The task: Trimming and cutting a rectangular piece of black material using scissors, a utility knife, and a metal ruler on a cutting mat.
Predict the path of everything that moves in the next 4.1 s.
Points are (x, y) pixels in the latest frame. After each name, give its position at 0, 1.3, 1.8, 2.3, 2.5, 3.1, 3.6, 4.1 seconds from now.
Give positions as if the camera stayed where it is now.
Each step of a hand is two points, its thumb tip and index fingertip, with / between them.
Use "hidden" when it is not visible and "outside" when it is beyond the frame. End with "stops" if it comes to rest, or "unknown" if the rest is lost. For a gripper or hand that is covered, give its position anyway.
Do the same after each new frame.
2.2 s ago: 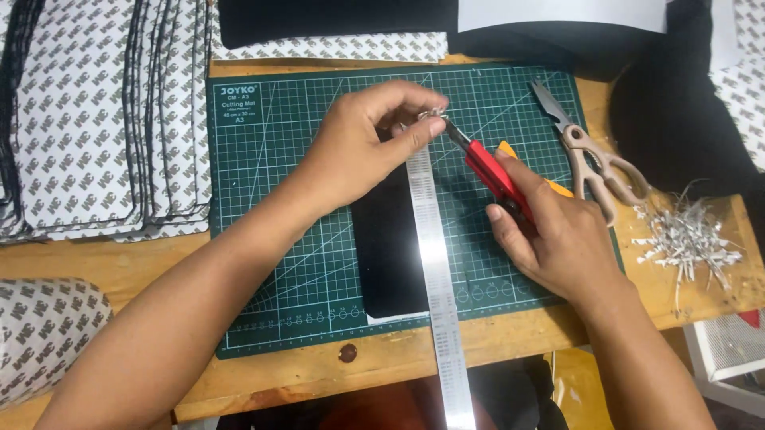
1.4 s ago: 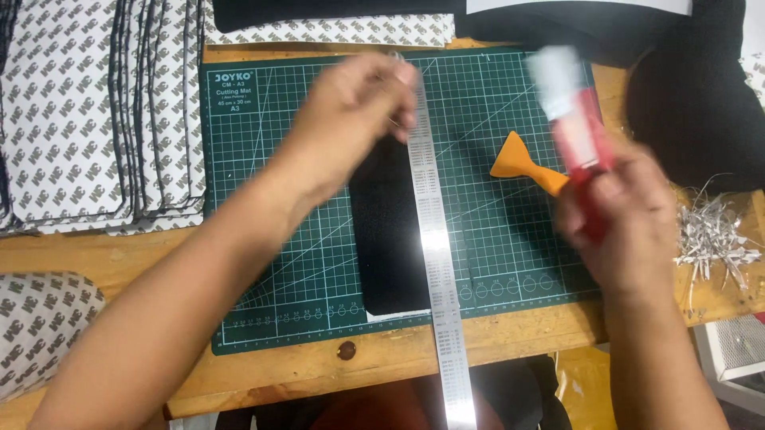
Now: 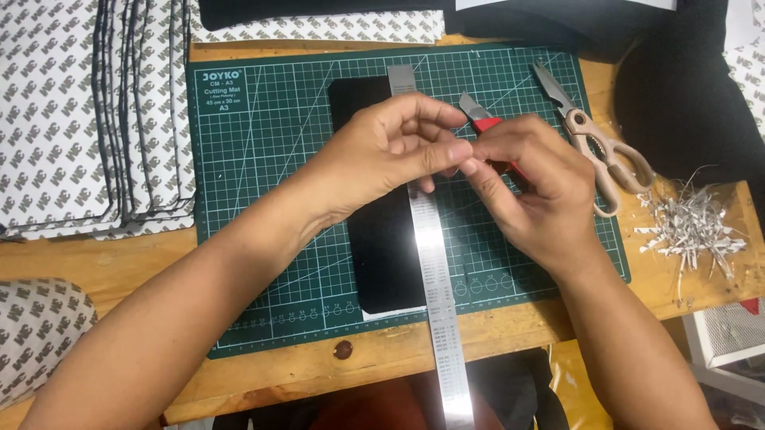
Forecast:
metal ruler: (433, 257) (433, 257) (433, 257) (433, 257) (433, 257) (515, 252) (528, 223) (525, 237)
black rectangular sheet with white backing: (384, 209) (384, 209) (384, 209) (384, 209) (390, 194) (391, 197) (378, 201) (320, 220)
left hand: (463, 152)/(464, 127) (445, 121)/(453, 123) (424, 104)/(431, 95) (344, 21)/(367, 84) (376, 88)/(380, 91) (394, 149)/(377, 140) (427, 272)/(454, 218) (424, 239)/(388, 177)
right hand: (462, 157)/(470, 155) (720, 211)/(726, 223) (721, 226)/(736, 222) (677, 286)/(679, 284) (478, 389)/(504, 387) (552, 390)/(567, 320) (565, 387)/(586, 318) (548, 391)/(568, 319)

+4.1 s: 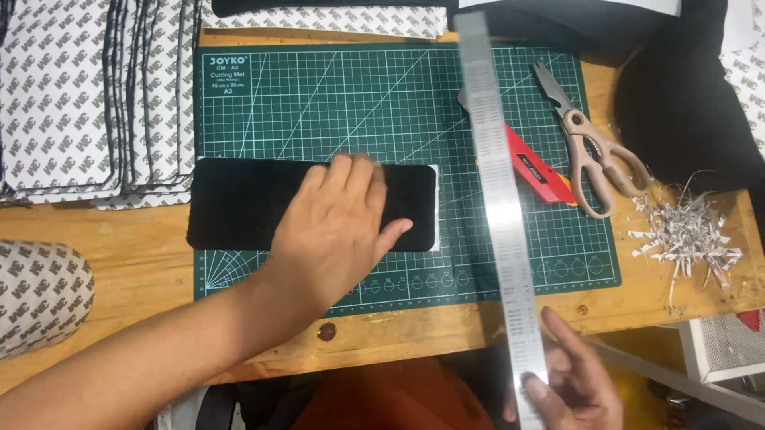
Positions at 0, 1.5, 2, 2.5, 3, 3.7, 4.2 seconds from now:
metal ruler: (504, 225) (433, 253) (444, 256) (454, 254) (462, 250) stops
black rectangular sheet with white backing: (313, 205) (305, 220) (322, 220) stops
left hand: (412, 228)/(379, 166) (411, 218)/(413, 194) (427, 221)/(430, 207) (448, 235)/(445, 196) (453, 234)/(454, 193) (454, 237)/(454, 191) (457, 240)/(454, 190)
right hand: (526, 385)/(552, 315) (454, 407)/(468, 339) (455, 402)/(473, 332) (464, 396)/(483, 327) stops

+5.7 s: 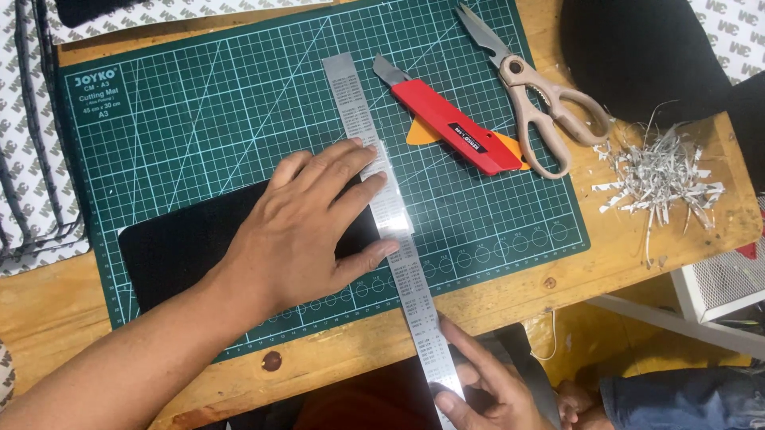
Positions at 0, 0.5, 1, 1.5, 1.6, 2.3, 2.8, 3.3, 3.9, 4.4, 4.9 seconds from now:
left hand: (394, 248)/(382, 180) (395, 249)/(383, 183) (394, 248)/(383, 183) (395, 249)/(383, 183) (395, 251)/(383, 183) (394, 251)/(384, 183) (395, 252)/(384, 182) (395, 253)/(384, 182) (394, 253)/(384, 184) (391, 259)/(359, 160) (382, 252)/(357, 171)

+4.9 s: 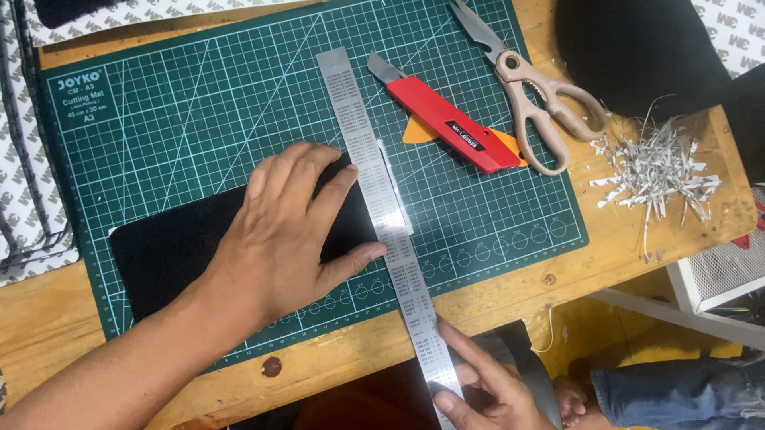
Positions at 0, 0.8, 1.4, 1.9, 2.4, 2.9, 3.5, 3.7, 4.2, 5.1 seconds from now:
red utility knife: (446, 118) (446, 118) (446, 118) (446, 118) (446, 118) (446, 118) (446, 118) (446, 118) (429, 114) (478, 89)
left hand: (381, 253)/(354, 172) (383, 250)/(353, 168) (388, 250)/(380, 179) (389, 252)/(381, 179) (394, 256)/(380, 178) (396, 256)/(381, 179) stops
right hand: (437, 400)/(447, 322) (439, 399)/(448, 321) (437, 402)/(444, 323) (437, 402)/(443, 322) (438, 403)/(443, 323) (438, 402)/(444, 321) (449, 403)/(458, 324) (504, 373)/(513, 321) (442, 155)/(448, 98) (482, 132)/(499, 61)

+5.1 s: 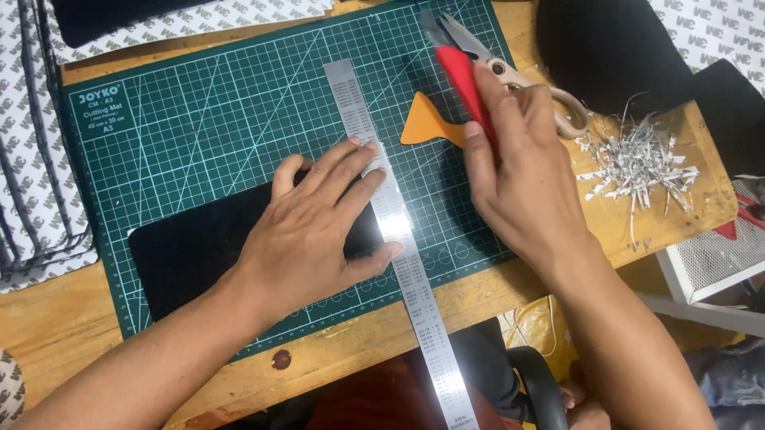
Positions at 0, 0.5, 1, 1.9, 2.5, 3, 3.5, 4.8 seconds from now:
red utility knife: (466, 88) (476, 150) (428, 189) (402, 190) (396, 184) (395, 180) (405, 205) (476, 303)
right hand: (471, 127)/(483, 63) (461, 187)/(483, 116) (431, 234)/(430, 163) (397, 228)/(404, 156) (397, 232)/(398, 157) (396, 244)/(400, 165) (411, 271)/(412, 193) (478, 356)/(482, 270)

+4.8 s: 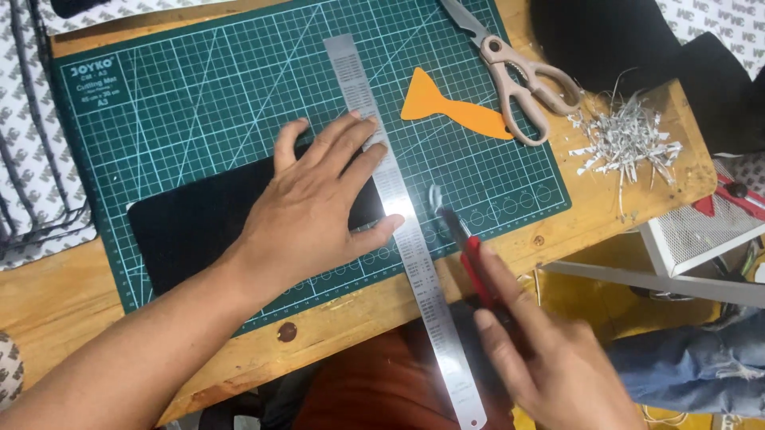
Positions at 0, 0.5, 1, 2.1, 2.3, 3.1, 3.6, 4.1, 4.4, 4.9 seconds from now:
red utility knife: (478, 271) (450, 219) (457, 199) (451, 108) stops
thin white paper trimming: (435, 197) (435, 197) (361, 160) (372, 190) (398, 179) (422, 150) (418, 180) (472, 175) (658, 126) hidden
left hand: (399, 222)/(381, 153) (388, 197)/(380, 121) (357, 162)/(362, 152) (371, 199)/(372, 137) (385, 219)/(390, 151) (353, 209)/(376, 126) (368, 224)/(387, 145) (375, 221)/(398, 168) (378, 216)/(397, 169) (354, 178)/(372, 148)
right hand: (480, 324)/(482, 243) (461, 272)/(456, 198) (468, 246)/(468, 167) (374, 198)/(376, 173) (409, 184)/(410, 170) (460, 157)/(471, 155) (454, 207)/(474, 166) (499, 186)/(500, 181) (681, 137)/(665, 125) (635, 144)/(632, 131)

